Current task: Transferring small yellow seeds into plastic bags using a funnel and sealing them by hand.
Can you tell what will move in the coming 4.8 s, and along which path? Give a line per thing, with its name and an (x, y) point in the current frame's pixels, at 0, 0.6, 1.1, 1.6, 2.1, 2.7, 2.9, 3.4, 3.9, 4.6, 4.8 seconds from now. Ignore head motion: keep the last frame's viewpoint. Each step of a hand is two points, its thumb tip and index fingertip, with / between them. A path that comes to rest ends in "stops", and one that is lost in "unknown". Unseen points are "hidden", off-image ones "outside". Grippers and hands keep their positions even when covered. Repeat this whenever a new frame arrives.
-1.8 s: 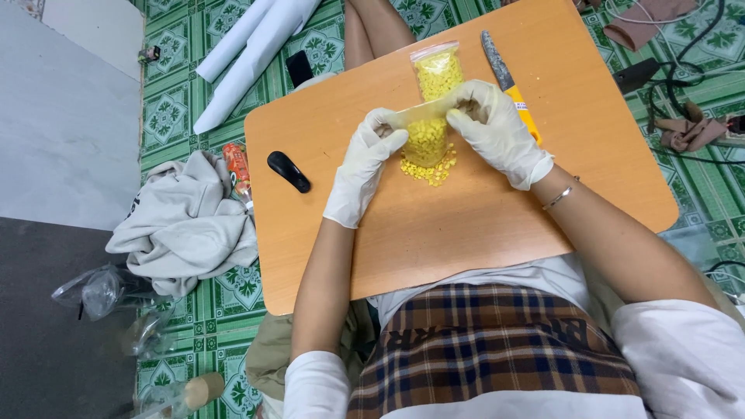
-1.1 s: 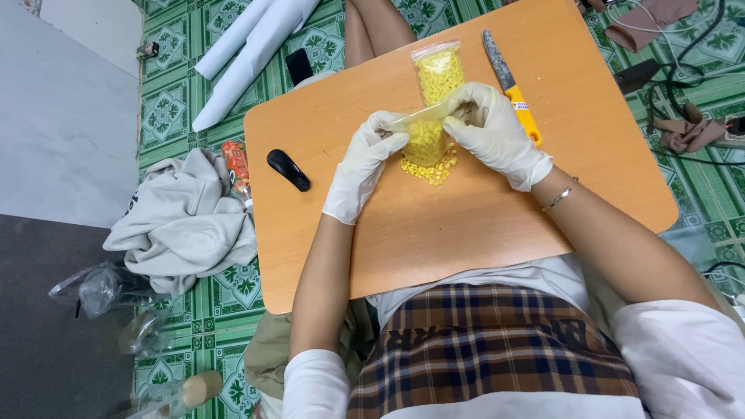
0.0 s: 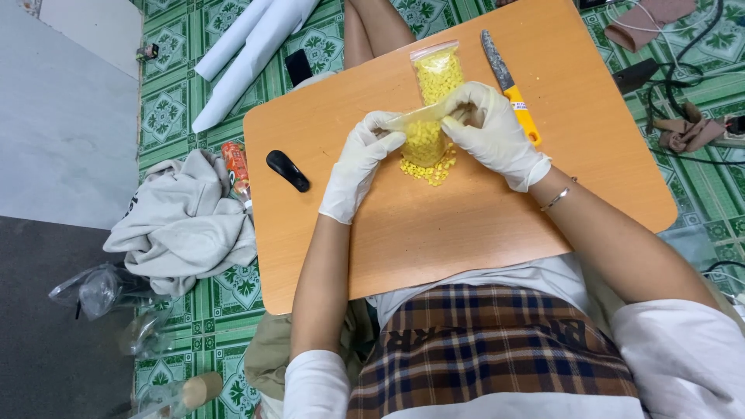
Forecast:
clear zip bag for yellow seeds: (423, 135) (420, 132) (420, 130) (417, 129) (419, 127) (417, 117) (414, 110) (414, 116) (413, 110) (415, 111) (415, 116)
left hand: (409, 138)/(397, 121) (403, 139)/(395, 125) (406, 134)/(395, 122) (402, 129)/(393, 119) (405, 138)/(397, 125) (403, 132)/(397, 123) (399, 123)/(393, 115) (407, 141)/(400, 127) stops
right hand: (439, 126)/(444, 112) (439, 119)/(446, 108) (433, 126)/(441, 104) (437, 112)/(440, 102) (433, 114)/(435, 98) (441, 106)/(442, 92) (438, 116)/(438, 94) (438, 135)/(439, 121) (435, 128)/(439, 120) stops

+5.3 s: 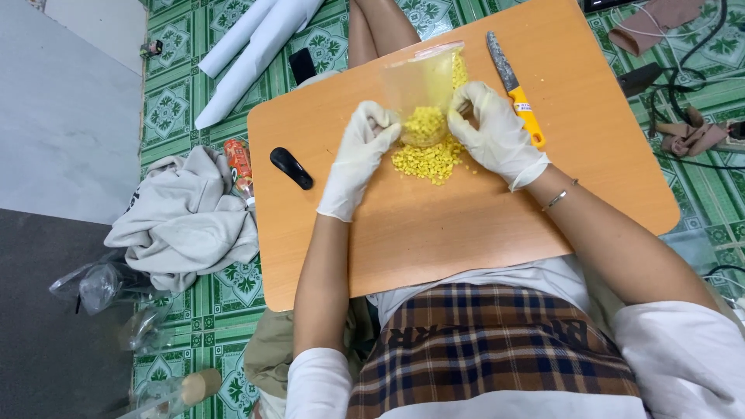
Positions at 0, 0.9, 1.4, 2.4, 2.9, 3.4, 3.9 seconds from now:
clear zip bag for yellow seeds: (421, 102) (418, 109) (414, 91) (430, 102) (415, 77) (419, 77) (393, 79)
left hand: (405, 129)/(392, 125) (411, 133)/(398, 124) (395, 120)/(386, 114) (408, 137)/(410, 124) (402, 130)/(400, 116) (421, 137)/(409, 105) (427, 140)/(413, 118)
right hand: (442, 122)/(452, 115) (440, 121)/(450, 112) (438, 116)/(445, 105) (447, 122)/(445, 113) (456, 108)/(455, 99) (456, 104)/(456, 93) (432, 127)/(439, 110)

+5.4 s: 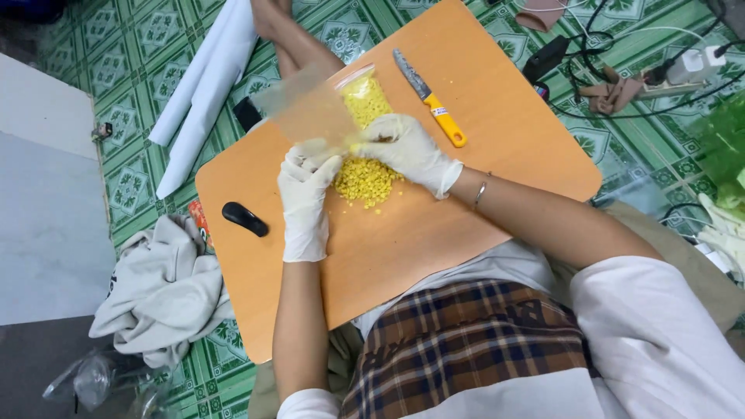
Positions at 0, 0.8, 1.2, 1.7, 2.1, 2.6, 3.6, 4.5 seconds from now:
clear zip bag for yellow seeds: (309, 113) (301, 122) (368, 146) (455, 97) (461, 85) (462, 81) (457, 93) (457, 93)
clear zip bag for yellow seeds: (364, 98) (364, 98) (364, 98) (364, 98) (364, 98) (364, 98) (359, 84) (344, 154)
knife with yellow handle: (430, 99) (430, 99) (460, 98) (527, 47) (552, 20) (495, 50) (439, 88) (468, 104)
left hand: (342, 162)/(319, 145) (307, 152)/(289, 134) (357, 158)/(358, 133) (438, 96)/(448, 69) (460, 54)/(463, 54) (454, 67)/(460, 48) (360, 70)/(328, 53) (370, 168)/(321, 105)
right hand: (356, 159)/(364, 151) (404, 125)/(406, 88) (458, 116)/(472, 104) (519, 60)/(529, 18) (534, 29)/outside (486, 64)/(498, 4) (411, 103)/(406, 59) (346, 126)/(341, 143)

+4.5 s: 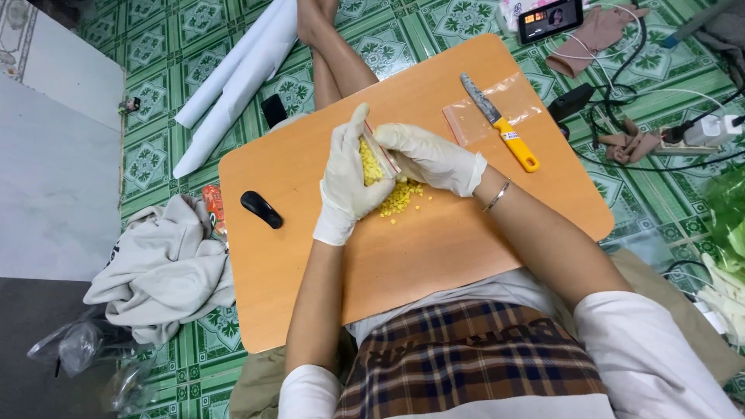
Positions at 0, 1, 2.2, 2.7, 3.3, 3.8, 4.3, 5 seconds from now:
clear zip bag for yellow seeds: (375, 159) (361, 185) (351, 163) (359, 168) (365, 166) (358, 166) (353, 165) (358, 160)
left hand: (400, 176)/(363, 109) (406, 213)/(356, 131) (382, 185)/(355, 154) (376, 164)/(369, 172) (366, 159)/(372, 168) (366, 161)/(371, 172) (358, 160)/(363, 173) (328, 145)/(338, 164)
right hand: (383, 132)/(374, 148) (371, 162)/(367, 166) (377, 146)/(388, 162) (365, 169)/(384, 184) (381, 174)/(396, 173) (376, 162)/(394, 175) (380, 154)/(395, 172) (373, 186)/(366, 120)

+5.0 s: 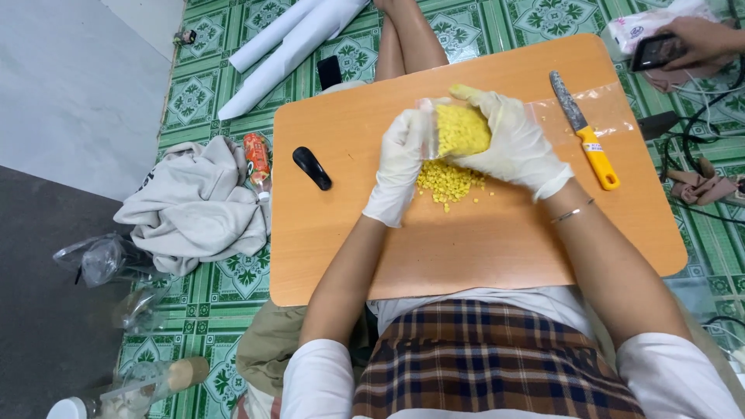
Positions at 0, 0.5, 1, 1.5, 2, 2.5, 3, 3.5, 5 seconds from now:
clear zip bag for yellow seeds: (455, 129) (468, 132) (479, 137) (485, 126) (481, 118) (466, 121) (462, 123) (451, 123) (449, 130)
left hand: (414, 110)/(419, 133) (443, 127)/(434, 97) (467, 176)/(457, 117) (461, 163)/(457, 116) (465, 169)/(457, 117) (463, 171)/(451, 133) (471, 164)/(454, 124) (443, 120)/(439, 89) (427, 109)/(427, 97)
right hand: (448, 164)/(459, 92) (481, 160)/(474, 116) (498, 156)/(487, 119) (507, 146)/(491, 98) (497, 134)/(495, 55) (477, 135)/(470, 74) (458, 128)/(455, 85) (471, 111)/(474, 92) (484, 101)/(484, 100)

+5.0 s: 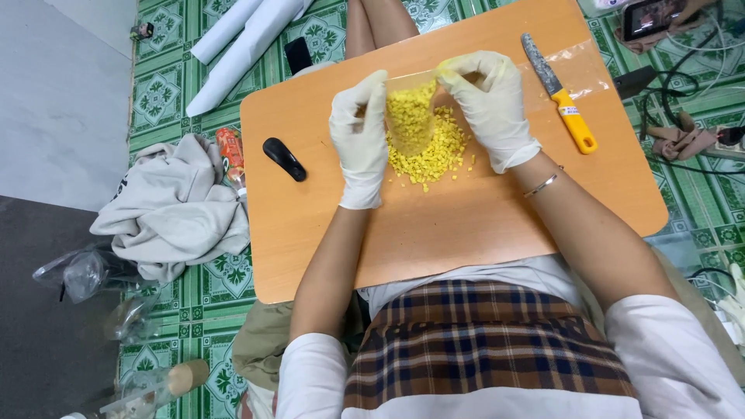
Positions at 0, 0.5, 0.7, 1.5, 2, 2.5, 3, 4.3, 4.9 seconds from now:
left hand: (385, 93)/(383, 80) (391, 99)/(387, 89) (384, 94)/(383, 87) (383, 97)/(389, 91) (383, 99)/(389, 91) (386, 96)/(391, 88) (385, 103)/(386, 87) (397, 115)/(394, 83) (390, 112)/(389, 86)
right hand: (443, 80)/(442, 78) (442, 83)/(442, 80) (441, 87)/(436, 78) (444, 85)/(443, 75) (444, 86)/(444, 76) (446, 88)/(447, 78) (443, 96)/(439, 86) (436, 99)/(436, 91) (443, 88)/(445, 85)

